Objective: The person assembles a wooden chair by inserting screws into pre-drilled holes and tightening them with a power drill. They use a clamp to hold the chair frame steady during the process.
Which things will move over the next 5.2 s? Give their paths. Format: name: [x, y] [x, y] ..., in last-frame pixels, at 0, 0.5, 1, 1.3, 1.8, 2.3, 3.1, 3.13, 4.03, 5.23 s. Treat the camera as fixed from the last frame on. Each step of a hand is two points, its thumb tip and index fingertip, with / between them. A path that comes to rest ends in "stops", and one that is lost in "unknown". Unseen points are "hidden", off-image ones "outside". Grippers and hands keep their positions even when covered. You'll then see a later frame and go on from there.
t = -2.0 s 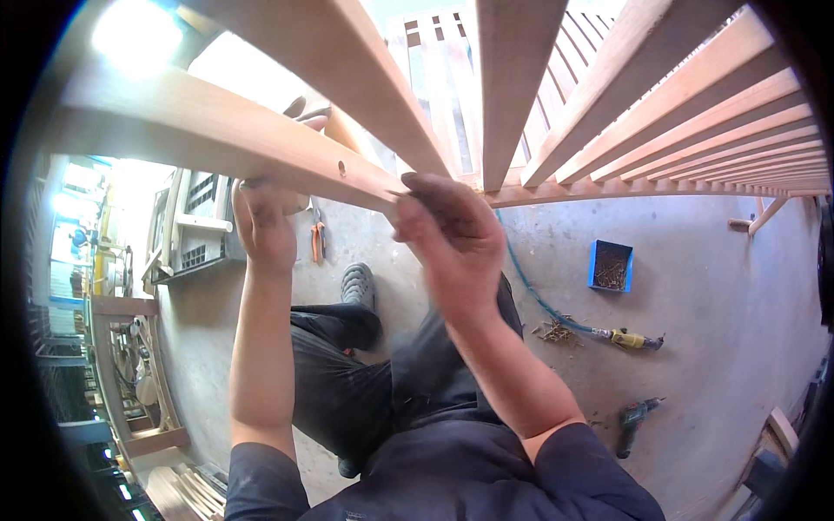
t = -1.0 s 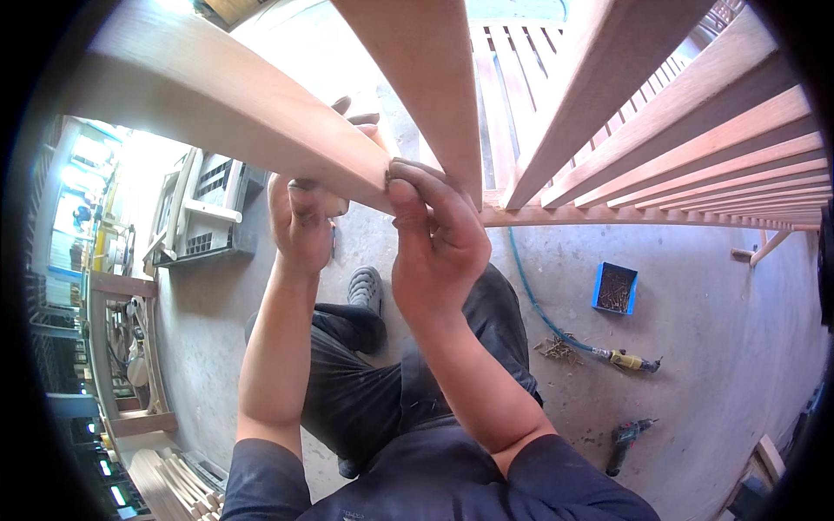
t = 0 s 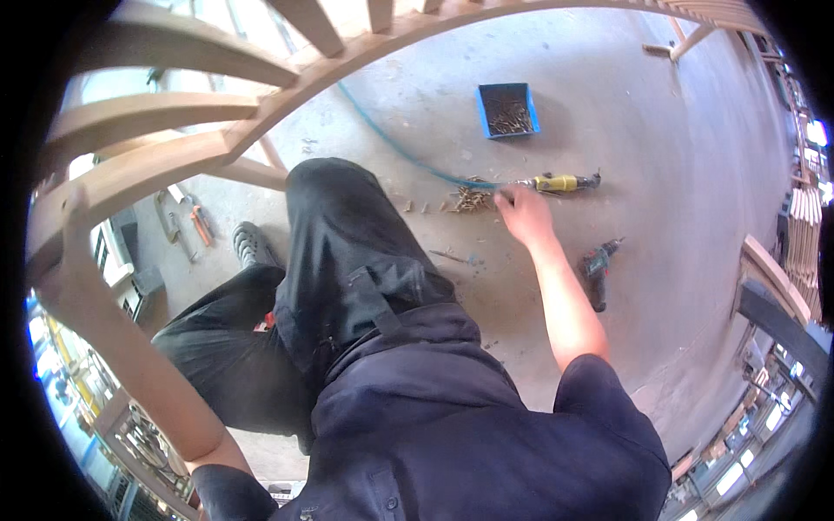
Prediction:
long dark screwdriver bit: [450, 257] [445, 250] [327, 154] [135, 181] [136, 189] [134, 173] [75, 180] [73, 183] [48, 240] [55, 196]
left hand: [84, 192]/[57, 195] [64, 212]/[57, 223] [99, 231]/[58, 218] [94, 248]/[55, 224] [93, 251]/[55, 234] [114, 250]/[73, 219] unknown
right hand: [499, 199]/[501, 192] [455, 256]/[455, 254] [336, 172]/[330, 153] [135, 188]/[133, 154] [117, 196]/[115, 168] [108, 197]/[110, 168] [110, 135]/[126, 121] [108, 135]/[125, 123] [74, 187]/[103, 122] [106, 147]/[119, 137]

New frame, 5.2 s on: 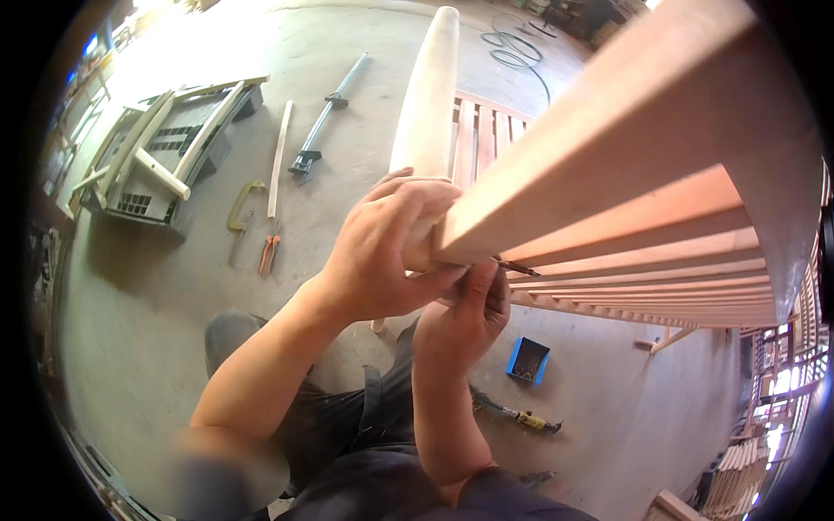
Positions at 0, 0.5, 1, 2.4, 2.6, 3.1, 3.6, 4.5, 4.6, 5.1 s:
yellow pneumatic angle driver: [533, 421] [533, 421] [533, 421] [533, 421] [533, 421] [533, 421] [534, 423] [541, 364] [529, 363] [501, 347]
long dark screwdriver bit: [513, 266] [502, 272] [510, 288] [520, 336] hidden hidden hidden hidden hidden hidden
left hand: [456, 263]/[456, 199] [450, 264]/[450, 218] [454, 265]/[451, 214] [437, 258]/[433, 207] [400, 230]/[387, 182] [353, 172]/[330, 139] [406, 228]/[405, 179] [316, 197]/[312, 118] [313, 207]/[315, 122] [301, 220]/[310, 124]
right hand: [498, 263]/[472, 244] [485, 263]/[460, 242] [490, 252]/[469, 244] [504, 341]/[495, 336] [457, 415]/[457, 415] [483, 432]/[481, 439] [528, 412]/[522, 422] [478, 392]/[478, 347] [464, 387]/[469, 340] [442, 371]/[448, 332]

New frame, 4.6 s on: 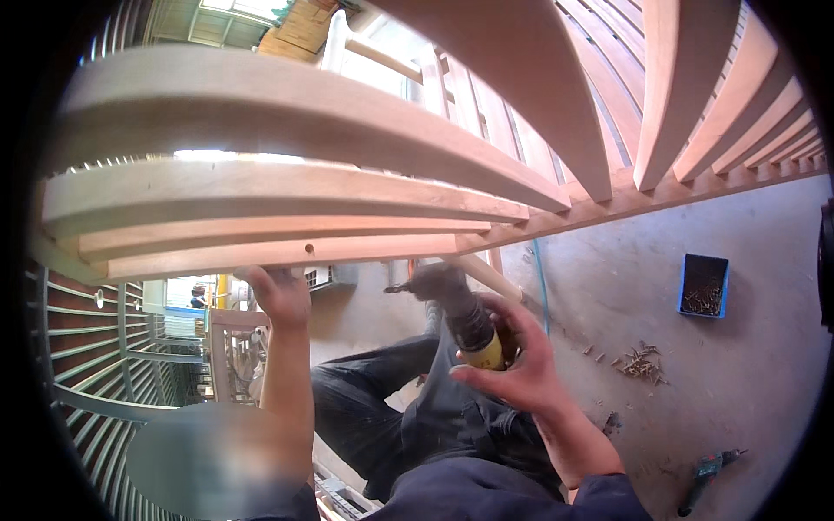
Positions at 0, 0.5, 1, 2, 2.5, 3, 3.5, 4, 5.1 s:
yellow pneumatic angle driver: [477, 339] [438, 320] [534, 338] hidden hidden hidden hidden hidden [579, 450]
long metal pipe clamp: [399, 134] [399, 134] [399, 134] [399, 134] [399, 134] [396, 138] [380, 173] [304, 200] [262, 114]
left hand: [238, 278]/[246, 226] [232, 288]/[237, 234] [259, 279]/[275, 235] [312, 242]/[313, 226] [394, 194]/[393, 199] [427, 181]/[408, 180] [405, 239]/[408, 233] [323, 258]/[332, 255] [245, 276]/[281, 223]
right hand: [459, 369]/[475, 307] [416, 352]/[425, 308] [531, 362]/[541, 337] [515, 329]/[527, 298] [217, 243]/[203, 212] [148, 347]/[173, 333] [199, 272]/[209, 260] [218, 233]/[225, 222] [437, 308]/[466, 243]

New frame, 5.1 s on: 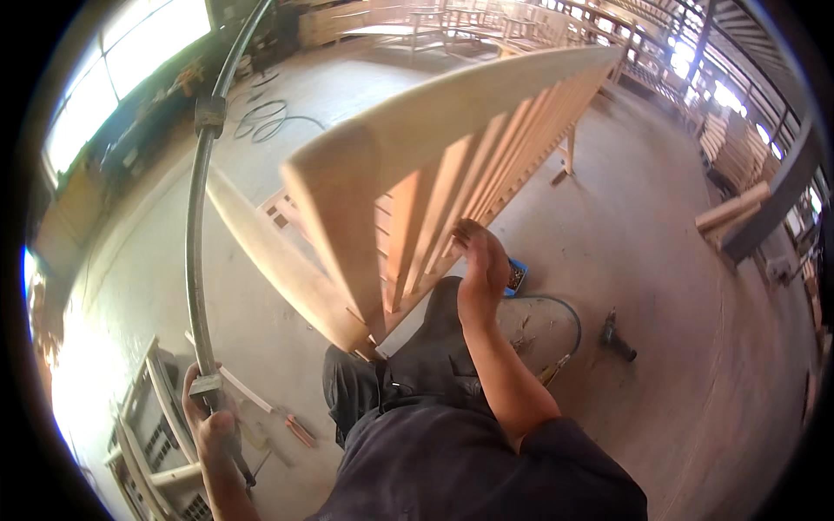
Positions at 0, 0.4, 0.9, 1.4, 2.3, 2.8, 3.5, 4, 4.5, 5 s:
long metal pipe clamp: [195, 215] [230, 256] [303, 187] [345, 187] [330, 208] [313, 264] [323, 282] stops
left hand: [219, 415]/[212, 361] [204, 358]/[225, 306] [234, 332]/[258, 288] [272, 331]/[275, 284] [256, 336]/[247, 293] [290, 345]/[280, 275] [295, 411]/[227, 326] [251, 433]/[228, 405] [211, 390]/[230, 402] [289, 433]/[242, 398]
right hand: [481, 235]/[463, 223] [493, 186]/[474, 182] [480, 206]/[470, 203] [440, 166]/[398, 180] [385, 222]/[397, 185] [437, 207]/[424, 179] [407, 190]/[419, 173] [409, 195]/[418, 180] stops

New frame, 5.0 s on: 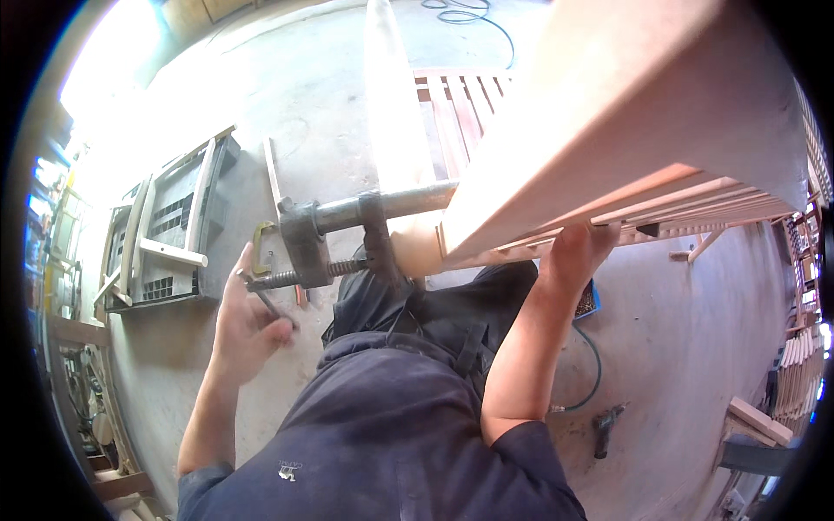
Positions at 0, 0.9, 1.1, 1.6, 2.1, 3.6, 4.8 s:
long metal pipe clamp: [417, 199] [487, 184] [408, 203] [428, 202] [432, 205] [508, 212] [481, 184]
left hand: [279, 315]/[260, 249] [266, 317]/[283, 297] [290, 310]/[298, 308] [253, 216]/[280, 213] [233, 297]/[262, 290] [256, 277]/[300, 278] [227, 236]/[251, 251]
right hand: [570, 186]/[592, 174] [559, 179]/[590, 175] [567, 186]/[586, 181] [573, 186]/[587, 176] [578, 197]/[603, 176] [574, 212]/[589, 201] [551, 180]/[576, 174]

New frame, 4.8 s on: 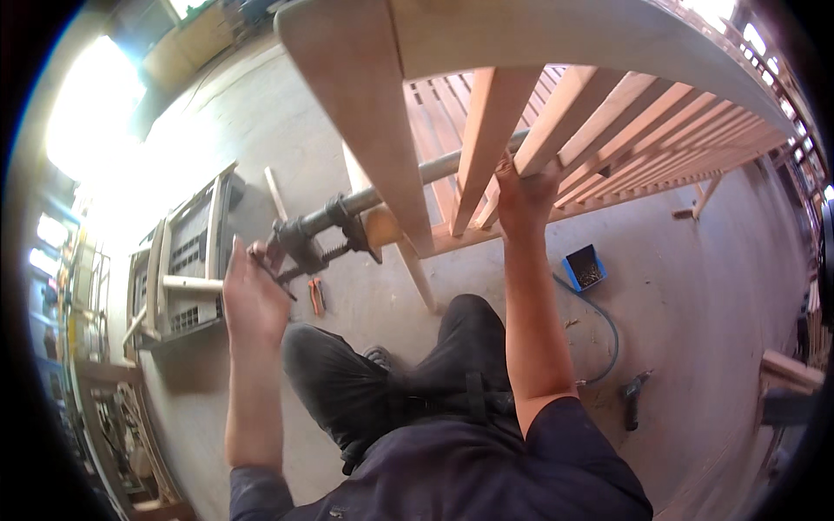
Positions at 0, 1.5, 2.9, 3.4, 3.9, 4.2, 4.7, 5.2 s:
yellow pneumatic angle driver: [557, 385] [557, 385] [557, 385] [557, 385] [546, 385] [566, 350] [506, 287] [473, 275]
long metal pipe clamp: [439, 168] [432, 138] [382, 75] [346, 91] [382, 113] [435, 124] [493, 151] [492, 150]
left hand: [236, 244]/[257, 253] [273, 274]/[275, 294] [234, 216]/[242, 222] [233, 212]/[242, 214] [249, 229]/[261, 232] [272, 236]/[278, 244] [365, 200]/[354, 156] [394, 192]/[386, 163]
right hand: [492, 148]/[518, 139] [476, 142]/[509, 146] [533, 299]/[546, 281] [584, 401]/[590, 390] [535, 394]/[543, 381] [554, 351]/[553, 342] [495, 297]/[471, 278] [460, 300]/[432, 273]

